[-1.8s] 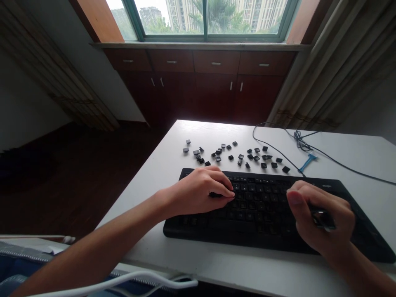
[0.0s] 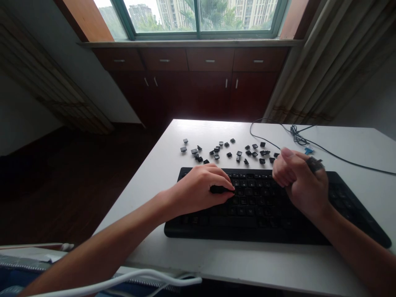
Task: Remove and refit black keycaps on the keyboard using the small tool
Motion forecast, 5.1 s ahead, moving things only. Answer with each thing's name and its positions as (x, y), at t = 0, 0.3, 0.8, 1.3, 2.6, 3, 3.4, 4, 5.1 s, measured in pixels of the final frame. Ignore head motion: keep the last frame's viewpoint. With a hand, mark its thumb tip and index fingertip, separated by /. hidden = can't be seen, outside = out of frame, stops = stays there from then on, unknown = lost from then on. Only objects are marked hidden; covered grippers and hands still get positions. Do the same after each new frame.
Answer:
small black-handled screwdriver: (313, 165) (311, 167) (314, 169) (297, 167) (306, 151) (295, 156) (289, 158) (283, 164) (303, 151)
left hand: (232, 194)/(237, 194) (234, 194)/(237, 197) (233, 195)/(237, 196) (223, 169)/(226, 166) (215, 161)/(216, 160) (218, 166)/(220, 165) (214, 162)/(217, 161) (216, 165)/(219, 164) (233, 225)/(239, 205)
right hand: (284, 150)/(294, 180) (282, 152)/(291, 182) (283, 153)/(292, 183) (259, 157)/(281, 190) (285, 149)/(301, 162) (281, 154)/(280, 154) (277, 158)/(272, 156) (274, 164)/(267, 157) (290, 149)/(285, 144)

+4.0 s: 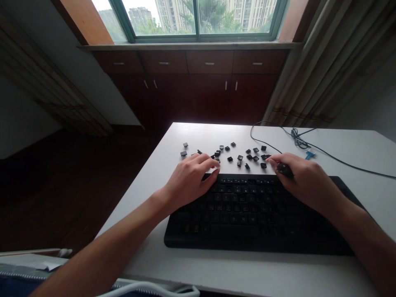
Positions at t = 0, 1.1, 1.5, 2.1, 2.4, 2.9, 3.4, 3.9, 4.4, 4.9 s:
small black-handled screwdriver: (285, 170) (305, 156) (275, 166) (274, 189) (267, 196) (274, 203) (265, 219) (266, 213) (263, 217) (263, 217)
black keycap: (264, 165) (264, 165) (264, 166) (246, 178) (241, 185) (239, 185) (237, 209) stops
left hand: (217, 171)/(220, 169) (236, 235)/(241, 213) (236, 213)/(239, 205) (238, 192)/(244, 177) (242, 194)/(243, 183) (240, 195)/(243, 192) (232, 200)/(230, 199) (234, 216)/(235, 208) (234, 215)/(237, 207) (235, 213)/(239, 206)
right hand: (275, 170)/(268, 162) (292, 154)/(287, 149) (266, 166)/(265, 165) (253, 185)/(252, 181) (247, 193)/(247, 190) (250, 197)/(242, 187) (255, 215)/(242, 216) (249, 214)/(240, 207) (257, 214)/(240, 213) (255, 215)/(244, 214)

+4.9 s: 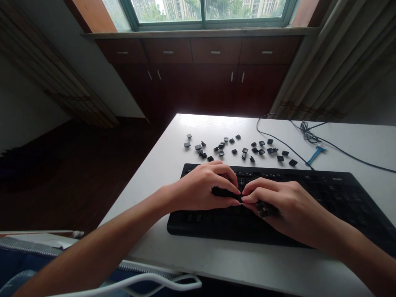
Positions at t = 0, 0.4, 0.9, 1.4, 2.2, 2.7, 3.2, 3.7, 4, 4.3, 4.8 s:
small black-handled screwdriver: (267, 210) (267, 213) (336, 162) (327, 173) (367, 184) (343, 195) (298, 186) (350, 167) (316, 160) (307, 147) (300, 170)
left hand: (238, 204)/(242, 197) (238, 204)/(242, 198) (235, 206)/(241, 196) (241, 202)/(245, 195) (239, 207)/(243, 201) (240, 205)/(245, 201) (240, 206)/(245, 196) (226, 165)/(232, 159) (228, 172)/(232, 168) stops
right hand: (259, 207)/(248, 205) (254, 209)/(249, 209) (299, 152)/(329, 193) (276, 154)/(306, 197) (310, 157)/(340, 203) (292, 165)/(317, 213) (263, 164)/(286, 207) (277, 145)/(308, 194) (285, 152)/(290, 156) (290, 148)/(291, 149) (292, 165)/(277, 155)

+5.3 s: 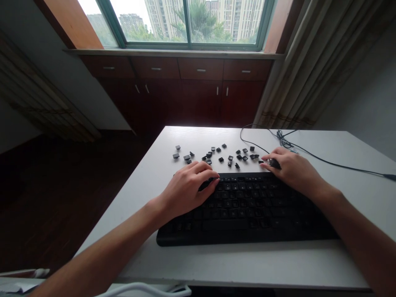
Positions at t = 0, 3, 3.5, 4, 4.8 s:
small black-handled screwdriver: (274, 163) hidden (295, 196) (291, 182) (276, 187)
black keycap: (261, 162) (230, 175) (231, 176) (232, 181) (237, 184)
left hand: (217, 183)/(219, 179) (227, 182)/(230, 171) (228, 181)/(232, 171) (229, 182)/(234, 178) (233, 189)/(239, 182)

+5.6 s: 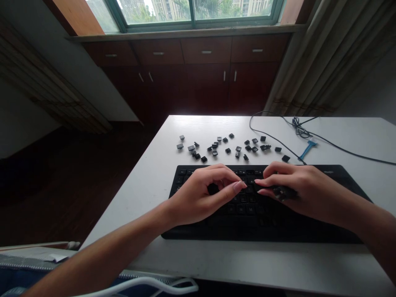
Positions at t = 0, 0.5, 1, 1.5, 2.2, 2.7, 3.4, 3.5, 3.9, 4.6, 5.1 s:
small black-handled screwdriver: (283, 193) (285, 194) (285, 194) (286, 194) (287, 194) (288, 188) (319, 167) (283, 172) (283, 187) (286, 207) (289, 207)
left hand: (243, 188)/(246, 189) (244, 189)/(247, 190) (244, 189)/(248, 190) (244, 193)/(247, 192) (244, 194)/(248, 193) (257, 215)/(261, 196) (221, 164)/(221, 163) (221, 163)/(220, 163) (222, 164)/(220, 164) (211, 149)/(212, 152) (210, 149)/(211, 151)
right hand: (269, 193)/(257, 187) (270, 193)/(258, 189) (273, 194)/(258, 190) (270, 195)/(259, 190) (271, 194)/(257, 190) (270, 190)/(261, 186) (268, 155)/(292, 192) (253, 165)/(276, 196) (260, 186)/(258, 184) (269, 198)/(264, 199) (271, 200)/(284, 206)

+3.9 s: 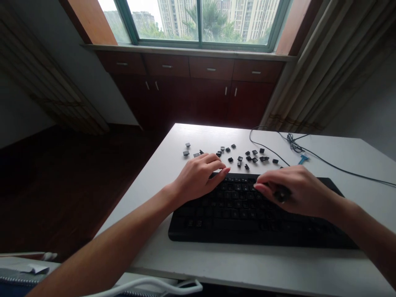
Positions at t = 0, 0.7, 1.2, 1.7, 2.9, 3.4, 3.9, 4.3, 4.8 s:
small black-handled screwdriver: (282, 194) (283, 213) (286, 212) (276, 202) (277, 211) (277, 211) (297, 187) (294, 185) (293, 187)
black keycap: (219, 161) (219, 161) (219, 161) (219, 161) (226, 162) (223, 162) (228, 163) (234, 164) (237, 167)
left hand: (227, 172)/(225, 172) (218, 158)/(217, 160) (217, 157)/(217, 160) (216, 158)/(217, 158) (229, 165)/(232, 160) (227, 166)/(231, 163) (228, 166)/(235, 163) (235, 169)/(239, 164) (239, 174)/(241, 165)
right hand: (261, 192)/(260, 191) (268, 205)/(264, 205) (270, 206)/(282, 211) (267, 201)/(267, 194) (270, 206)/(264, 202) (270, 205)/(264, 203) (278, 180)/(283, 177) stops

